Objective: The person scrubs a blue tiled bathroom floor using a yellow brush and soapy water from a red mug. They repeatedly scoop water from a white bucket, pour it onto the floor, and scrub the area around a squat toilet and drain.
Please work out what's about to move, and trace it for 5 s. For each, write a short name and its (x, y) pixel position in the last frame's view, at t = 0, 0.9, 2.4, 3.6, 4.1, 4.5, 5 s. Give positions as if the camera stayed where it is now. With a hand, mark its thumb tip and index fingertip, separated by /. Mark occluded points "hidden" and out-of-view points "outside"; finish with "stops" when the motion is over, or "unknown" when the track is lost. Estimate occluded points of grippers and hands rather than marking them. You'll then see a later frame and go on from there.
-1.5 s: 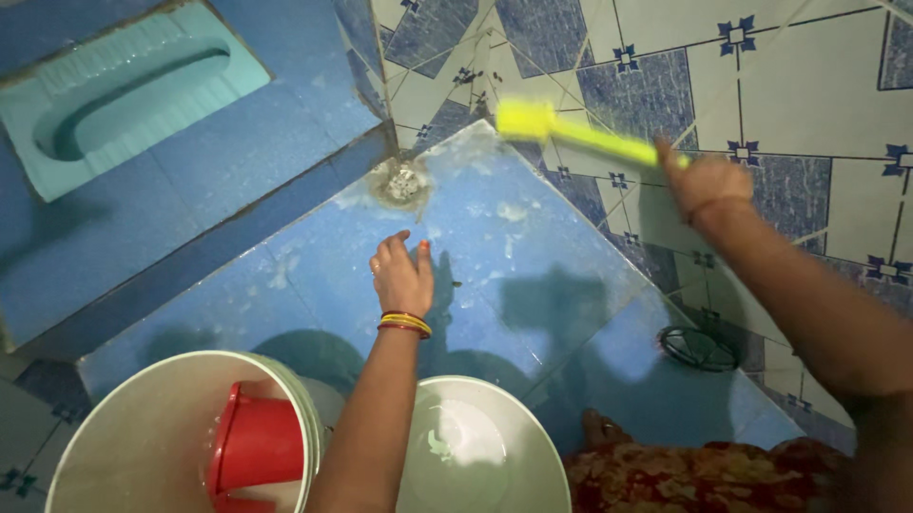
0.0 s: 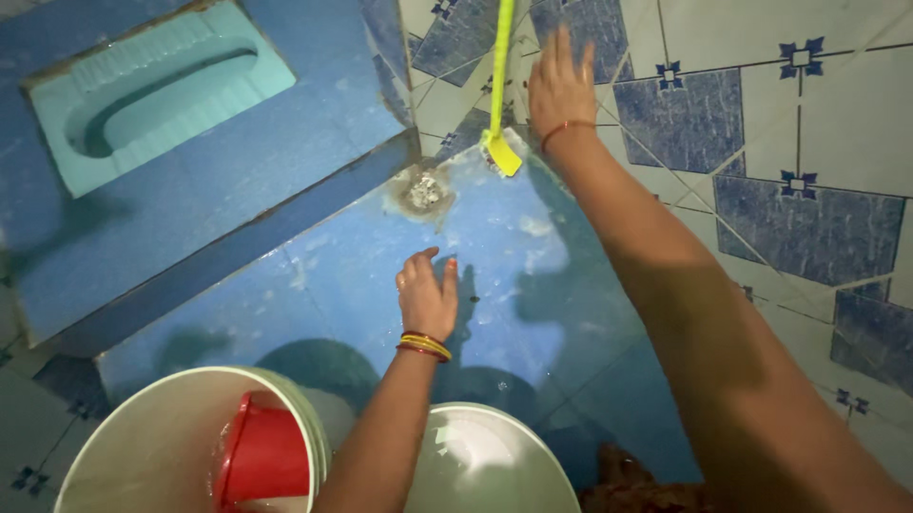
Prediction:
red plastic mug: (265, 456) (265, 455) (418, 332) (419, 277) (540, 225) (184, 355) (274, 458)
cream stained bucket: (200, 449) (200, 449) (200, 449) (200, 449) (200, 449) (233, 463) (214, 460)
left hand: (450, 263)/(433, 250) (192, 402)/(192, 411) (388, 376)/(374, 361) (356, 329)/(344, 312) (365, 300)/(355, 272) (164, 392)/(162, 386) (182, 411)/(180, 391)
right hand: (536, 85)/(541, 64) (238, 416)/(221, 418) (441, 344)/(441, 331) (411, 267)/(415, 252) (521, 201)/(516, 204) (234, 268)/(260, 257) (221, 423)/(249, 401)

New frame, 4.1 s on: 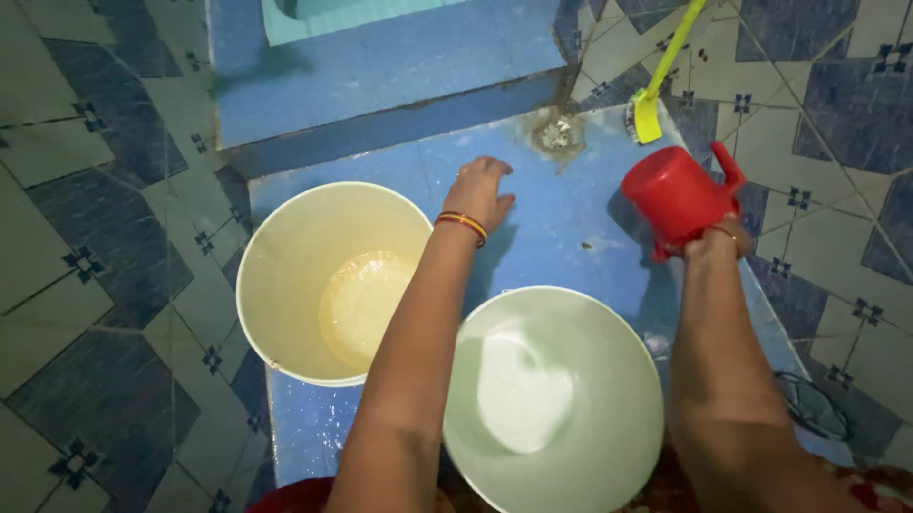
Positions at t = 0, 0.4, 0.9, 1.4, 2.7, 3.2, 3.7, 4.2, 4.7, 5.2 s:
red plastic mug: (679, 197) (396, 154) (387, 302) (381, 322) hidden (490, 86) (434, 55) (480, 76) (405, 176) (395, 322)
cream stained bucket: (342, 284) (363, 284) (360, 268) (365, 293) stops
left hand: (502, 199)/(502, 172) (328, 213)/(325, 211) (334, 234)/(330, 224) (349, 316)/(346, 283) (356, 88)/(366, 88) (298, 135)/(301, 137) (310, 161)/(318, 168) (310, 179)/(323, 192) (328, 242)/(316, 252) (313, 243)/(316, 255)
right hand: (668, 166)/(659, 171) (438, 112)/(451, 116) (352, 260)/(372, 256) (368, 303)/(373, 287) unknown

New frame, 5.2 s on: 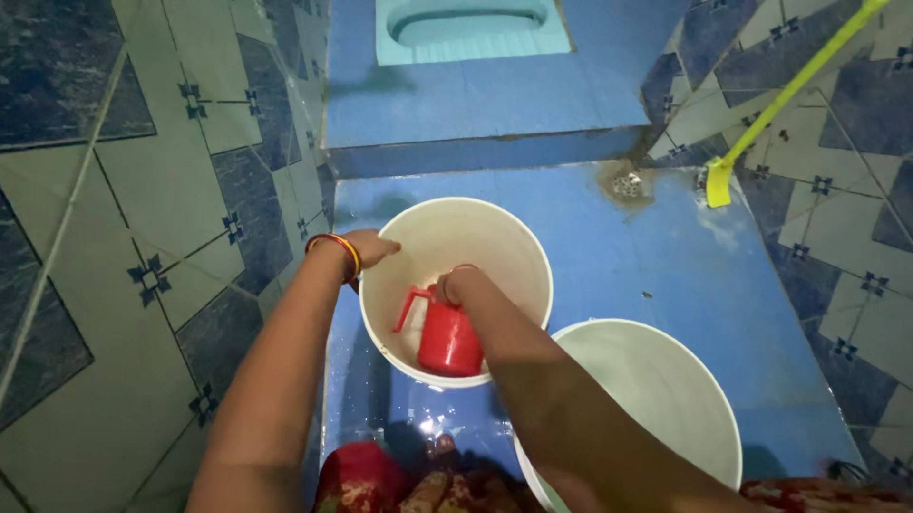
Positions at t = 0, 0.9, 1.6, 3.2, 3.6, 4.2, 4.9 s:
red plastic mug: (451, 336) (469, 285) (672, 15) (530, 232) (590, 206) (594, 202) (585, 154)
left hand: (400, 246)/(397, 259) (394, 256)/(388, 253) (377, 189)/(384, 188) unknown
right hand: (435, 297)/(446, 293) (474, 273)/(474, 261) (708, 9)/(713, 10) (535, 192)/(553, 180) (577, 188)/(608, 166) (565, 216)/(582, 196) (666, 168)/(640, 181)

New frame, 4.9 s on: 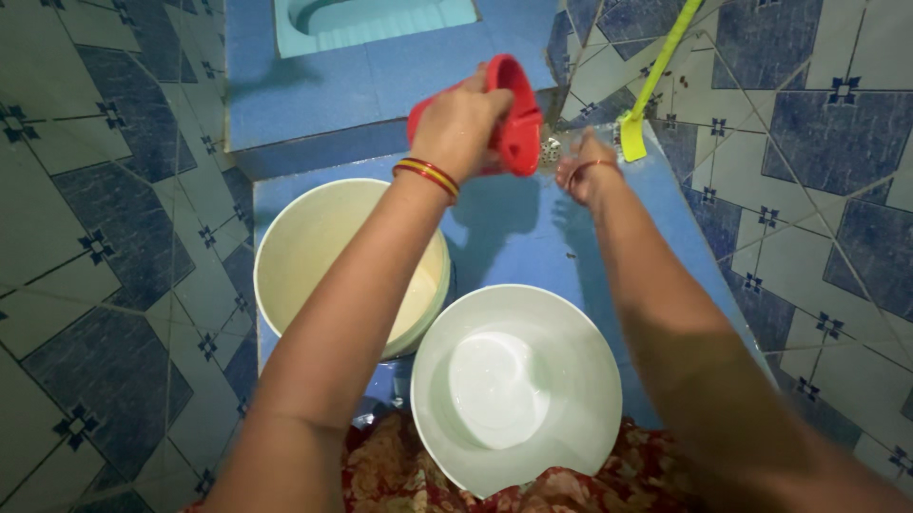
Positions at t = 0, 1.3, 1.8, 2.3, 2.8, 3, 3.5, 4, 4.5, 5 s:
red plastic mug: (492, 123) (501, 102) (523, 100) (535, 109) (423, 159) (357, 247) (376, 269) (439, 225) (412, 223) (419, 215)
cream stained bucket: (352, 271) (352, 271) (352, 271) (352, 271) (352, 271) (352, 271) (352, 271) (408, 229) (428, 197) (434, 198)
left hand: (499, 159)/(500, 109) (541, 122)/(550, 110) (570, 146)/(569, 137) (580, 166)/(576, 162) (410, 145)/(415, 109) (371, 230)/(369, 191) (371, 275)/(355, 250) (422, 229)/(418, 217) (485, 218)/(479, 208) (470, 203)/(466, 195)
right hand: (587, 129)/(565, 144) (540, 141)/(538, 150) (551, 141)/(542, 139) (541, 146)/(539, 141) (515, 129)/(514, 146) (449, 150)/(445, 158) (415, 202)/(427, 210) (423, 172)/(439, 155) (422, 203)/(431, 177) (447, 187)/(453, 162)

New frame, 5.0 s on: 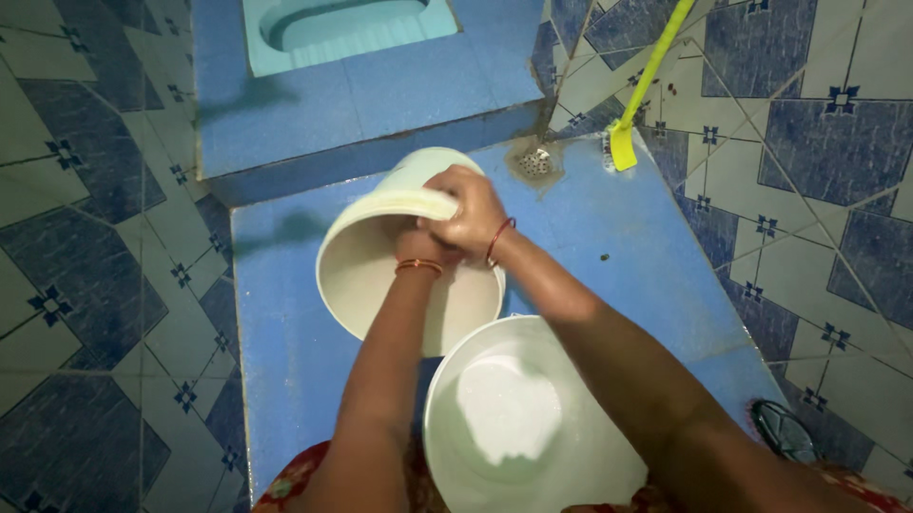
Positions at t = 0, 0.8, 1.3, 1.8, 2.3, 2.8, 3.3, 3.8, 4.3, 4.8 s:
red plastic mug: (396, 247) (417, 240) (649, 208) (653, 232) (669, 261) (825, 390) (684, 221) (435, 233) (392, 309) (484, 394)
cream stained bucket: (411, 256) (388, 320) (388, 320) (388, 320) (388, 320) (388, 320) (388, 320) (388, 320) (388, 320) (369, 318)
left hand: (450, 224)/(445, 214) (413, 291)/(386, 243) (630, 266)/(621, 213) (703, 256)/(699, 241) (703, 277)/(709, 262) outside (722, 244)/(719, 239) (435, 255)/(429, 185) (400, 299)/(396, 238) (434, 281)/(426, 230)
right hand: (425, 219)/(430, 192) (499, 198)/(482, 217) (640, 168)/(630, 160) (704, 229)/(704, 232) (848, 228)/(841, 233) outside/(896, 472) (841, 298)/(811, 294) (631, 213)/(627, 211) (450, 246)/(453, 247) (536, 328)/(516, 313)

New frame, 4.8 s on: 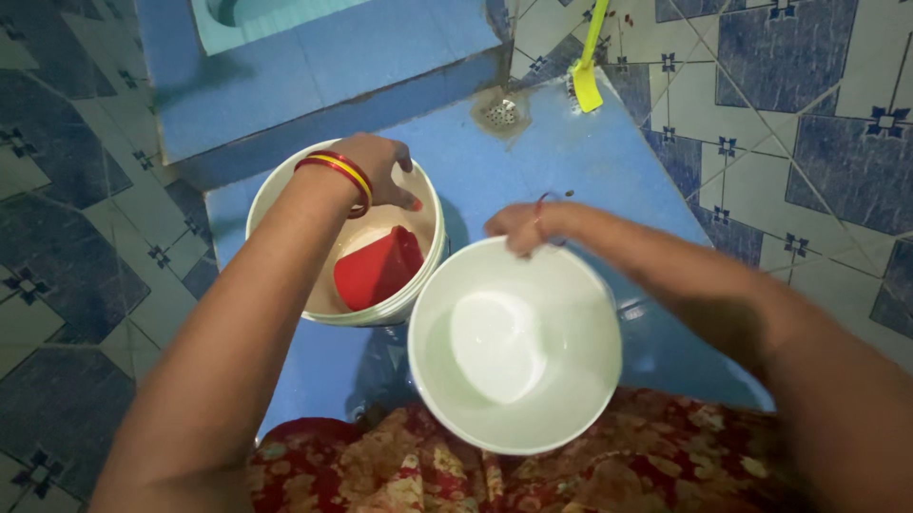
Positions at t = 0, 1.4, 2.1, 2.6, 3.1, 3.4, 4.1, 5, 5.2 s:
yellow long-handled brush: (593, 33) (593, 33) (593, 33) outside outside (719, 57) (562, 185) (758, 189) (781, 228)
cream stained bucket: (347, 234) (449, 297) (495, 321) (520, 357) stops
white plastic bucket: (514, 345) (428, 25) (316, 226) (311, 233) stops
left hand: (414, 210)/(402, 165) (451, 206)/(418, 205) (495, 228)/(470, 222) (555, 106)/(539, 81) (549, 153)/(537, 133) (522, 184)/(505, 173) (543, 224)/(535, 191) (546, 235)/(541, 210) (589, 242)/(589, 213)
right hand: (522, 256)/(504, 246) (474, 20)/(494, 23) (382, 170)/(397, 158) (596, 15)/outside outside (753, 33)/(755, 17) (594, 208)/(599, 208) (782, 226)/(790, 215) (811, 277)/(809, 262)

